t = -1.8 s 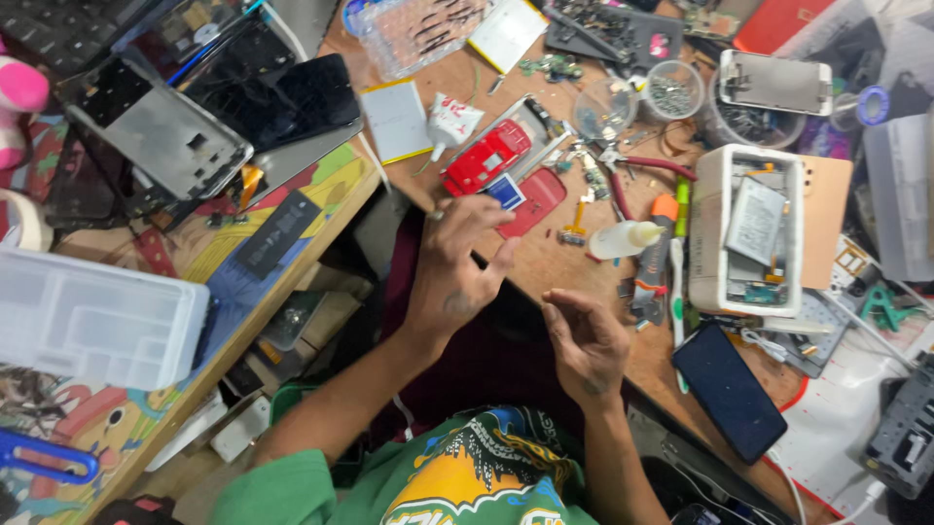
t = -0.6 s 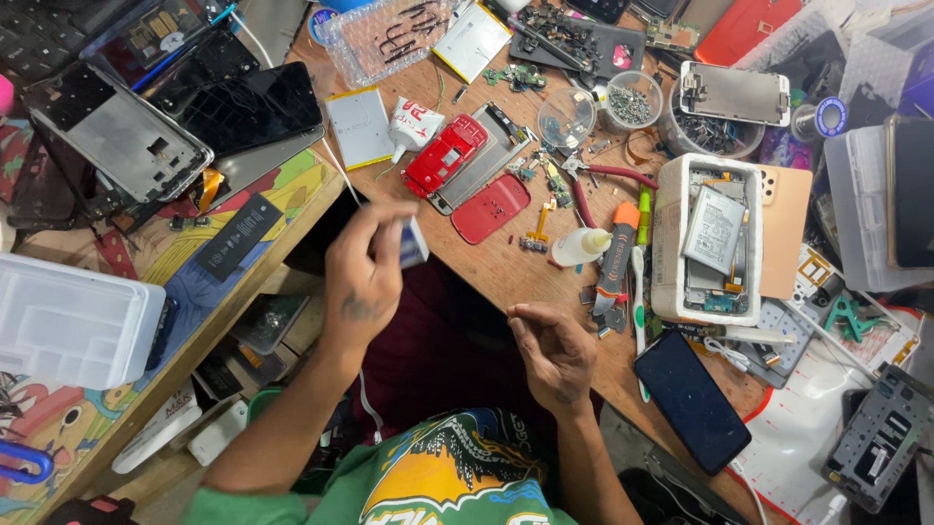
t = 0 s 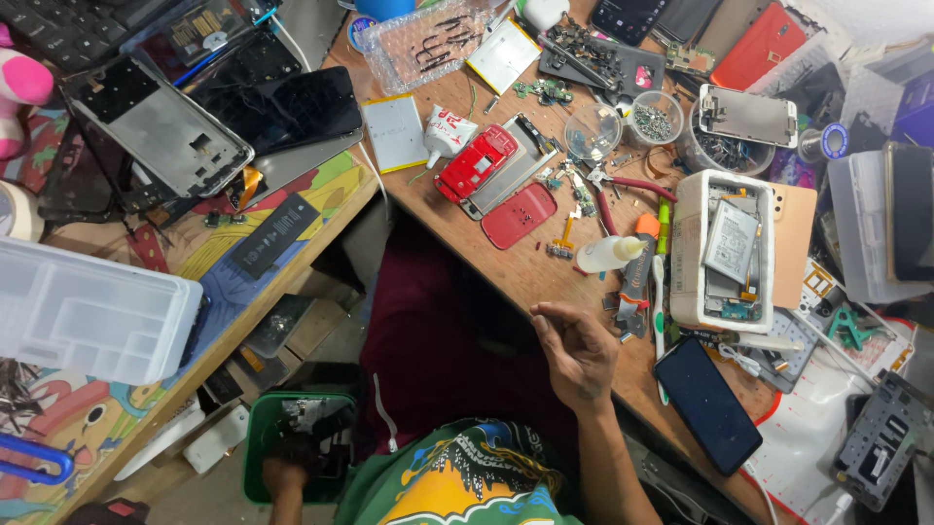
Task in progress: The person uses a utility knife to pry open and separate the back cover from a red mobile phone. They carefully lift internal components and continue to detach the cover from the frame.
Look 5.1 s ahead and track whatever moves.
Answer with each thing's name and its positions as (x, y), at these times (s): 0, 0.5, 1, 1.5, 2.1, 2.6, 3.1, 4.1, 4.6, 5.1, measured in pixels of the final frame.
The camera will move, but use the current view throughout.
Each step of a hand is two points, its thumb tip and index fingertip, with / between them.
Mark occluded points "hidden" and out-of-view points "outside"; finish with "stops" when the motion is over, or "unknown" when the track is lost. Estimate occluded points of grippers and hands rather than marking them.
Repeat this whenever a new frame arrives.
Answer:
red mobile phone: (476, 163) (476, 163) (476, 163) (477, 168) (474, 162) (484, 163) (516, 288) (537, 314) (534, 303) (537, 299)
left hand: (314, 413)/(294, 417) (285, 429)/(275, 440) (383, 308)/(376, 297) (480, 198)/(473, 172) (485, 191)/(465, 146) (489, 199)/(469, 169) (494, 269)/(500, 279) (506, 307)/(513, 261) (522, 266)/(529, 244) (538, 299)/(529, 250)
right hand: (539, 322)/(541, 308) (529, 323)/(534, 310) (531, 325)/(535, 313) (533, 330)/(537, 316) (537, 328)/(539, 315) (540, 325)/(543, 312) (562, 297)/(569, 260) (559, 349)/(586, 303) (617, 337)/(639, 311) (622, 297)/(651, 276)

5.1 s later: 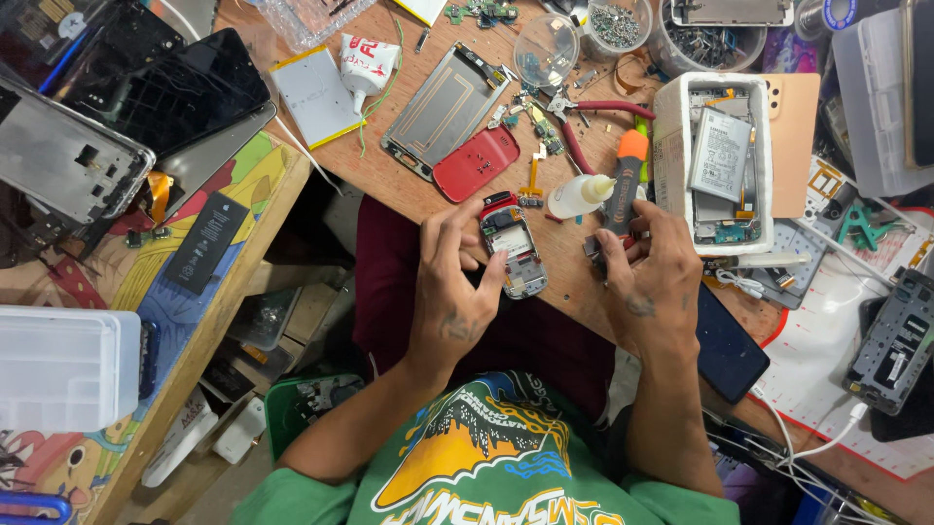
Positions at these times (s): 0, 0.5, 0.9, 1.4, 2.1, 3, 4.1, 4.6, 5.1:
red mobile phone: (511, 248) (506, 246) (515, 247) (524, 256) (531, 266) (527, 271) (514, 277) (517, 282) (516, 287)
orange and black utility knife: (625, 185) (647, 188) (650, 314) (607, 312) (642, 343) (650, 351) (638, 385) (633, 398) (685, 349)
left hand: (502, 257)/(483, 203) (516, 282)/(482, 252) (515, 286)/(494, 256) (523, 302)/(503, 268) (519, 313)/(505, 277) (520, 322)/(498, 286) (514, 311)/(500, 295) (514, 316)/(497, 300) (496, 329)/(489, 306)
right hand: (605, 233)/(636, 204) (621, 238)/(640, 218) (599, 286)/(616, 277) (567, 281)/(562, 275) (571, 303)/(573, 291) (576, 309)/(575, 300) (545, 331)/(560, 320) (537, 337)/(554, 325) (607, 312)/(604, 297)

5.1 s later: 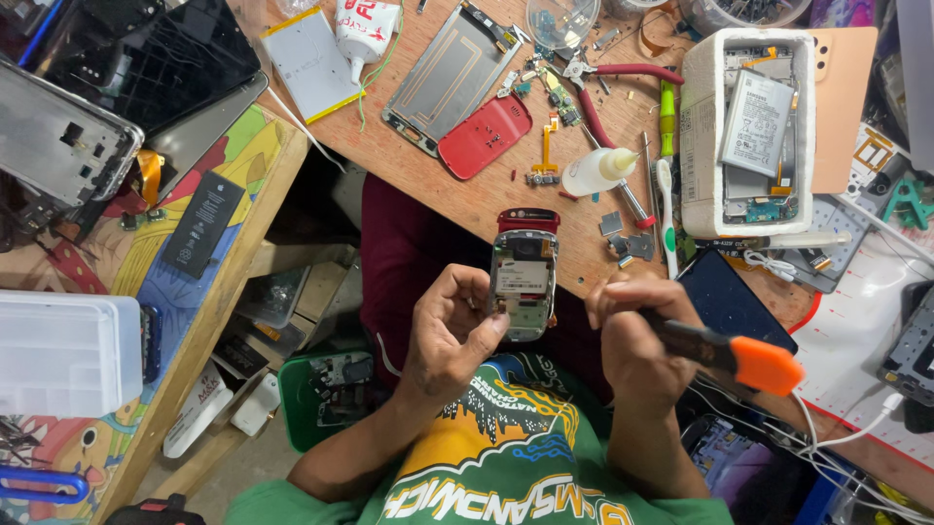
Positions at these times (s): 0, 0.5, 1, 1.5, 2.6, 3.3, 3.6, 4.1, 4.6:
red mobile phone: (524, 274) (533, 291) (518, 285) (510, 244) (514, 239) (524, 235) (520, 236) (521, 233) (531, 234)
orange and black utility knife: (708, 347) (696, 325) (671, 330) (639, 275) (705, 283) outside outside (751, 34) (648, 302)
small translucent squeeze bottle: (598, 171) (598, 171) (598, 171) (598, 171) (598, 171) (534, 0) outside stops
left hand: (501, 318)/(495, 294) (493, 321)/(502, 296) (482, 304)/(498, 285) (490, 252)/(489, 226) (508, 281)/(505, 228) (516, 271)/(515, 225) (513, 271)/(512, 226) (524, 268)/(514, 197) (540, 269)/(538, 199)
right hand: (621, 307)/(619, 290) (617, 304)/(626, 276) (589, 306)/(606, 274) (577, 258)/(595, 235) (673, 239)/(653, 225) (538, 10)/outside outside (679, 35)/(658, 36) (604, 267)/(621, 253)

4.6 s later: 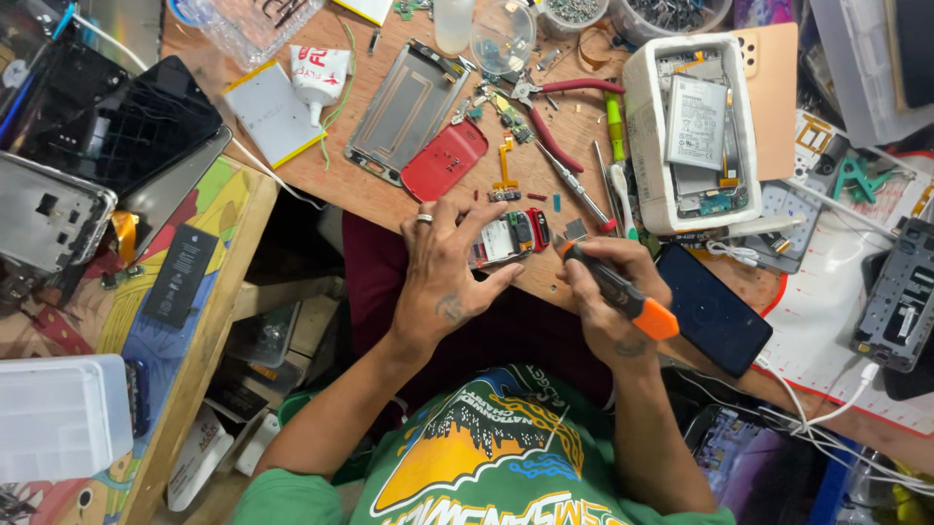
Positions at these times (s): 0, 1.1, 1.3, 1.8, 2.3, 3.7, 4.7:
orange and black utility knife: (619, 290) (601, 264) (603, 263) (608, 249) (610, 248) (598, 240) (618, 283)
right hand: (576, 262)/(589, 248) (556, 249)/(564, 237) (557, 248)/(564, 236) (563, 240)/(569, 230) (565, 238)/(570, 228) (547, 244)/(551, 226) (561, 264)/(572, 251)

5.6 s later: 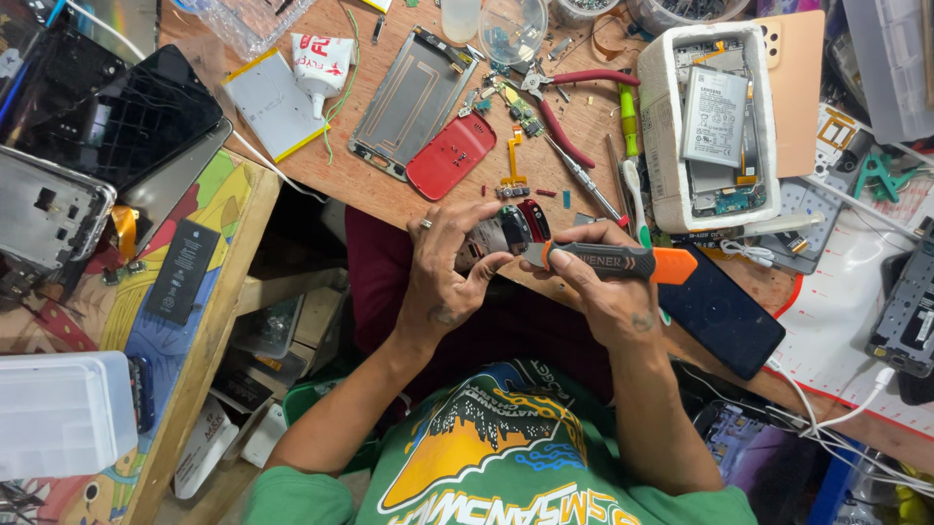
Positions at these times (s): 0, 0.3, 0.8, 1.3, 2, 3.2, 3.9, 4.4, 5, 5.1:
orange and black utility knife: (616, 261) (611, 258) (590, 278) (596, 271) (586, 273) (587, 273) (598, 272) (595, 271) (611, 245) (615, 246)
left hand: (516, 260)/(494, 203) (510, 259)/(494, 200) (509, 253)/(502, 202) (505, 234)/(500, 222) (504, 275)/(500, 261) (509, 249)/(496, 202) (517, 256)/(499, 202) (510, 252)/(500, 219) (510, 254)/(488, 220) (508, 254)/(488, 220)
right hand: (555, 254)/(559, 238) (556, 246)/(562, 232) (539, 264)/(544, 240) (550, 252)/(557, 226) (542, 251)/(550, 225) (541, 251)/(553, 225) (549, 254)/(561, 235) (547, 254)/(559, 235) (558, 238)/(562, 224) (562, 235)/(564, 224)

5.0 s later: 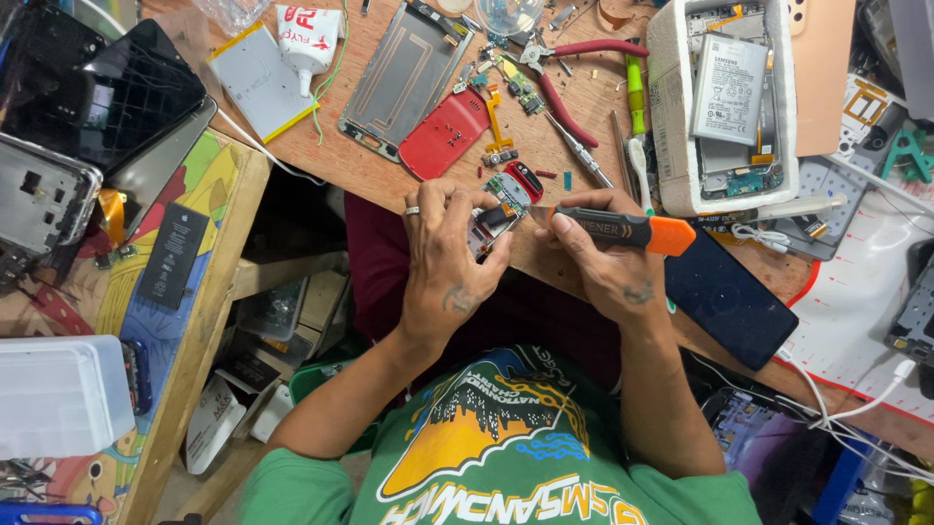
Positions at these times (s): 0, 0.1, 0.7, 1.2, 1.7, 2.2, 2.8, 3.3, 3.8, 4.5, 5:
red mobile phone: (501, 206) (502, 206) (499, 213) (498, 216) (493, 214) (495, 216) (494, 213) (496, 217) (497, 219) (495, 221) (488, 224)
orange and black utility knife: (616, 229) (619, 229) (612, 218) (616, 209) (618, 228) (616, 220) (616, 225) (613, 218) (616, 223) (609, 196) (655, 255)
right hand: (560, 221)/(565, 207) (564, 218)/(567, 207) (559, 216)/(560, 201) (576, 211)/(569, 197) (561, 223)/(564, 212) (572, 221)/(568, 202) (565, 216)/(567, 203) (571, 220)/(566, 204) (559, 220)/(561, 209) (567, 212)/(564, 204) (603, 233)/(596, 206)

